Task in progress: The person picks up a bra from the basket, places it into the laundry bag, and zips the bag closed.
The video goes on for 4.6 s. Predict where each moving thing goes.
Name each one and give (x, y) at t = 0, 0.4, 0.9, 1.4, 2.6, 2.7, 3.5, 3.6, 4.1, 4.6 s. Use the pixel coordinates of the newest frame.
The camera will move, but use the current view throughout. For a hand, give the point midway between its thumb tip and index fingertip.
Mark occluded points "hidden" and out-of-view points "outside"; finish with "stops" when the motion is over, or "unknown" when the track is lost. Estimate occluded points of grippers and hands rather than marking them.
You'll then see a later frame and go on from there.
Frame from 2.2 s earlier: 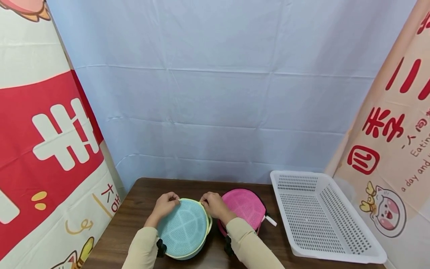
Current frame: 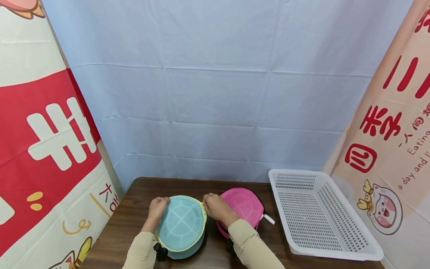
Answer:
left hand: (173, 201) (171, 201) (171, 204) (174, 195) (191, 197) (192, 197) (184, 196) (182, 196) (177, 197) (172, 197)

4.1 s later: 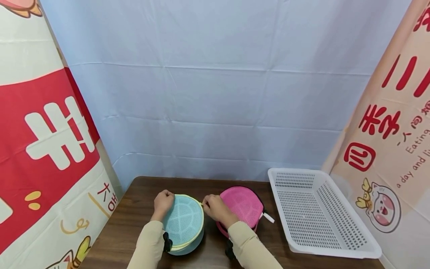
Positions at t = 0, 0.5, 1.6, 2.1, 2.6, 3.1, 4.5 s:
left hand: (176, 196) (171, 196) (190, 190) (200, 196) (197, 196) (195, 196) (178, 190)

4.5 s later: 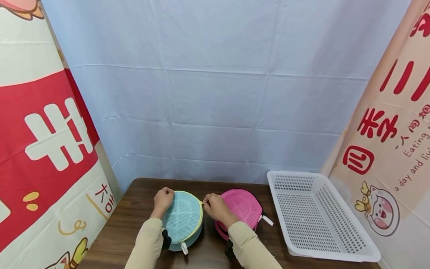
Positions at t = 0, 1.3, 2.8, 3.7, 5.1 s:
left hand: (177, 192) (190, 189) (195, 194) (183, 191) (190, 189)

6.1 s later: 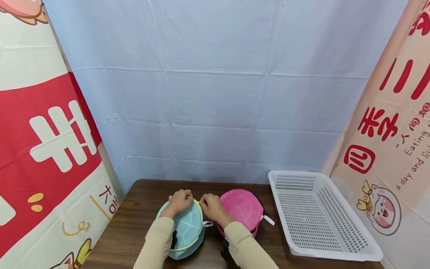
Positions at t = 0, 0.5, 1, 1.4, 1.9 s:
left hand: (197, 199) (196, 197) (191, 195) (184, 192) unknown

